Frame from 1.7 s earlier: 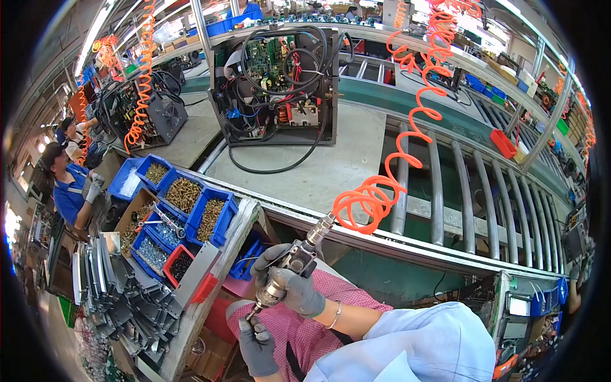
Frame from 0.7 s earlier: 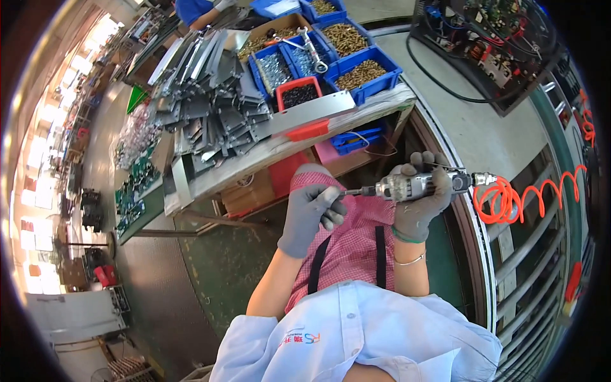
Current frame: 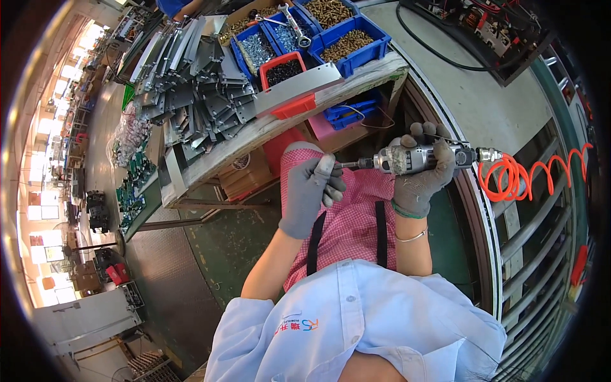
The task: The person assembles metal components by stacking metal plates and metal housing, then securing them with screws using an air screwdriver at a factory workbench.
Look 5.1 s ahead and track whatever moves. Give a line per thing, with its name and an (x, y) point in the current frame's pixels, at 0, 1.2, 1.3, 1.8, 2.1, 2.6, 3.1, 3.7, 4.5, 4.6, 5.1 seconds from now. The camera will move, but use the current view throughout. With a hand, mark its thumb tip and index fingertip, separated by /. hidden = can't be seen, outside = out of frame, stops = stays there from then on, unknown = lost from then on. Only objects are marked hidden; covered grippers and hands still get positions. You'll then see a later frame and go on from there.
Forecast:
silver air screwdriver with orange coiled hose: (416, 159) (440, 170) (438, 169) (440, 167) (442, 166) (417, 184) (413, 191) (453, 191) (406, 170) (405, 175) (418, 180)
flat metal plate with holes: (297, 88) (297, 88) (297, 88) (284, 94) (295, 149) (347, 225) (351, 227) (281, 97) (285, 95) stops
left hand: (331, 156)/(341, 175) (267, 115)/(294, 129) (261, 97)/(287, 126) (255, 97)/(265, 116) (269, 133)/(268, 147) (345, 207)/(339, 215) (349, 207)/(342, 215) (250, 84)/(257, 101) (306, 170)/(319, 167) (311, 171)/(322, 171) (321, 172)/(335, 175)
right hand: (442, 144)/(441, 125) (473, 159)/(469, 137) (470, 159)/(466, 137) (469, 157)/(465, 136) (477, 158)/(472, 134) (432, 174)/(437, 150) (414, 184)/(421, 156) (481, 192)/(491, 162) (433, 168)/(440, 129) (428, 171)/(434, 135) (445, 175)/(451, 142)

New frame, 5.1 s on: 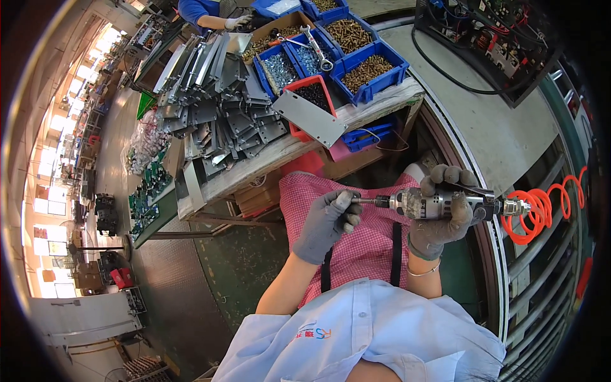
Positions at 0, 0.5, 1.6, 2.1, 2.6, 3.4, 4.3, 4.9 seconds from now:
silver air screwdriver with orange coiled hose: (434, 205) (441, 202) (451, 197) (452, 200) (451, 197) (445, 204) (463, 217) (435, 212)
flat metal plate with holes: (309, 118) (309, 118) (309, 118) (303, 118) (349, 214) (366, 238) (161, 187) (172, 139)
left hand: (343, 195)/(356, 198) (351, 192)/(359, 198) (287, 134)/(287, 133) (280, 107)/(285, 116) (348, 195)/(341, 193) (367, 222)/(362, 218) (149, 200)/(150, 192) (162, 161)/(168, 153)
right hand: (460, 201)/(466, 170) (465, 197)/(472, 169) (482, 187)/(478, 165) (484, 192)/(481, 167) (481, 192)/(481, 168) (452, 200)/(463, 173) (488, 222)/(496, 190) (454, 214)/(461, 174)

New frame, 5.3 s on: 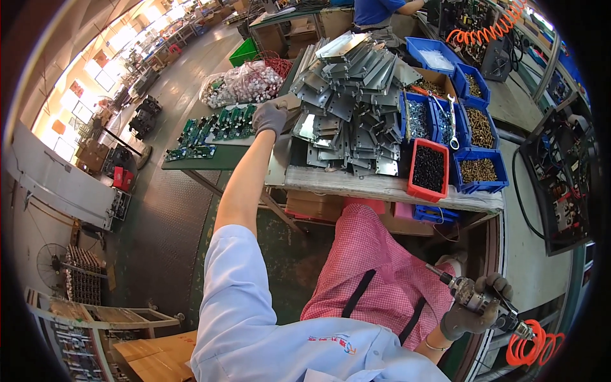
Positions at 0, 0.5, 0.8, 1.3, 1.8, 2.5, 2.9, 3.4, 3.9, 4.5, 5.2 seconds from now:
silver air screwdriver with orange coiled hose: (478, 301) (482, 305) (476, 298) (479, 306) (482, 303) (489, 309) (489, 311) (488, 316) (491, 308) (494, 283) (505, 255)
flat metal plate with holes: (278, 162) (278, 162) (283, 155) (280, 157) (313, 175) (433, 174) stops
left hand: (283, 107)/(274, 110) (274, 120)/(258, 122) (288, 172)/(266, 159) (283, 178)/(273, 177) (285, 209)/(276, 205) (417, 134)/(419, 125) (406, 124)/(406, 123) (428, 111)/(430, 108) (432, 207)/(443, 207) (433, 235)/(436, 245) (446, 211)/(443, 221)
right hand: (493, 306)/(506, 282) (496, 310)/(509, 288) (494, 303)/(507, 281) (496, 310)/(509, 287) (496, 309)/(510, 287) (499, 317)/(511, 299) (500, 318)/(511, 301) (499, 324)/(511, 306) (503, 316)/(518, 297) (505, 288)/(523, 267) (524, 253)/(533, 235)

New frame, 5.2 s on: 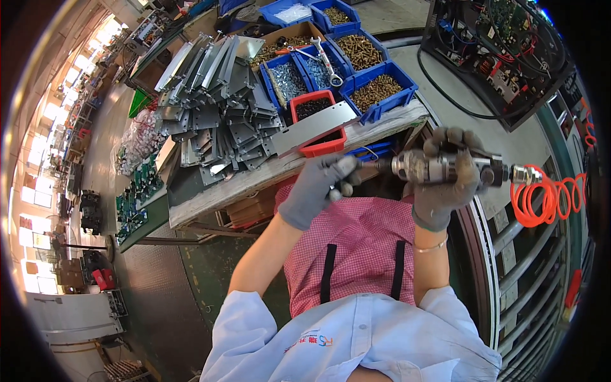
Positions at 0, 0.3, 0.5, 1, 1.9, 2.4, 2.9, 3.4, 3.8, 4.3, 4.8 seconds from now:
silver air screwdriver with orange coiled hose: (443, 169) (414, 82) (397, 80) (380, 62) (343, 46) (341, 46) (362, 42) (365, 54) (382, 63) (373, 62) (362, 60)
left hand: (349, 157)/(356, 167) (338, 108)/(344, 111) (334, 113)/(341, 115) (323, 102)/(331, 104) (321, 104)/(331, 102) (322, 100)/(329, 103) (318, 96)/(327, 100) (314, 96)/(324, 100) (338, 110)/(344, 111) (328, 107)/(337, 104) (325, 102)/(334, 101)
right hand: (466, 155)/(469, 129) (423, 64)/(424, 55) (401, 61)/(403, 56) (371, 47)/(373, 41) (321, 39)/(326, 37) (319, 41)/(325, 37) (353, 19)/(351, 16) (363, 31)/(365, 31) (373, 44)/(375, 43) (355, 47)/(361, 47) (341, 52)/(343, 50)

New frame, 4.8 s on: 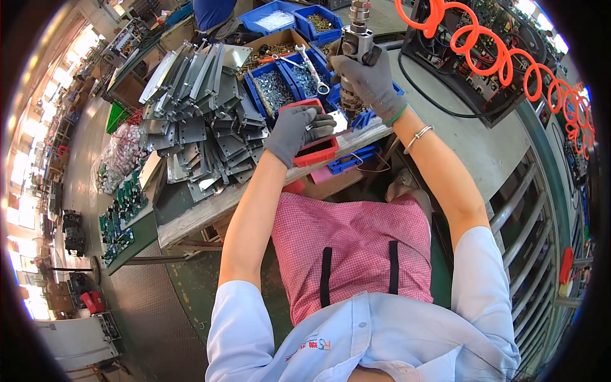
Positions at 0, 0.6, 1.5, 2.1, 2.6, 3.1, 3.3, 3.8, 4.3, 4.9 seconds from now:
silver air screwdriver with orange coiled hose: (354, 69) (404, 122) (402, 153) (382, 89) (361, 86) (300, 88) (281, 87) (247, 86) (330, 139) (372, 157)
flat metal plate with holes: (312, 135) (307, 136) (307, 136) (307, 136) (298, 139) (284, 145) (276, 148) (281, 145) (310, 135) (310, 135)
left hand: (313, 111)/(321, 109) (308, 164)/(322, 161) (303, 179)/(316, 180) (313, 127)/(316, 130) (263, 130)/(270, 139) (279, 147)/(285, 155) (285, 147)/(289, 164) (287, 143)/(290, 158) (281, 201)/(289, 187) (293, 197)/(304, 188)
right hand: (334, 61)/(335, 59) (404, 102)/(399, 77) (406, 142)/(398, 111) (385, 69)/(377, 62) (353, 70)/(349, 62) (286, 79)/(281, 70) (264, 81)/(260, 73) (225, 92)/(229, 85) (310, 131)/(307, 110) (368, 144)/(365, 120)

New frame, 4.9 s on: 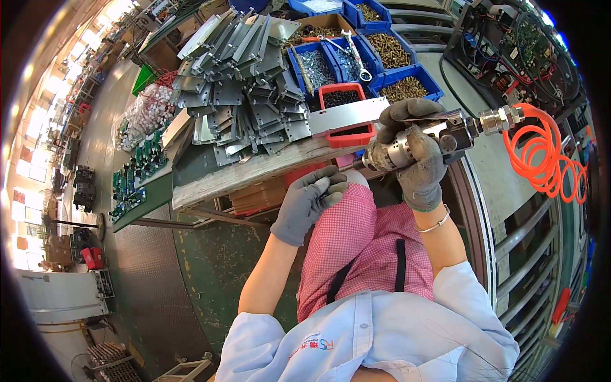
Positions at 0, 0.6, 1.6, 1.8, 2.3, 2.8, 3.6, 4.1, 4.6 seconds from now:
silver air screwdriver with orange coiled hose: (415, 144) (420, 144) (414, 84) (412, 86) (368, 76) (326, 71) (305, 75) (470, 206) (481, 233)
flat metal plate with holes: (348, 116) (348, 116) (348, 116) (348, 116) (333, 118) (331, 120) (334, 122) (199, 152) (190, 163)
left hand: (321, 176)/(333, 169) (321, 176)/(333, 171) (346, 115)/(350, 115) (334, 103)/(340, 105) (299, 116)/(307, 135) (318, 118)/(319, 133) (314, 122)/(320, 128) (171, 188)/(181, 193) (170, 181)/(172, 189)
right hand: (413, 131)/(413, 107) (424, 133)/(420, 105) (423, 65)/(419, 57) (418, 66)/(410, 61) (367, 56)/(361, 47) (307, 63)/(300, 52) (280, 77)/(278, 69) (478, 209)/(488, 168) (492, 226)/(496, 197)

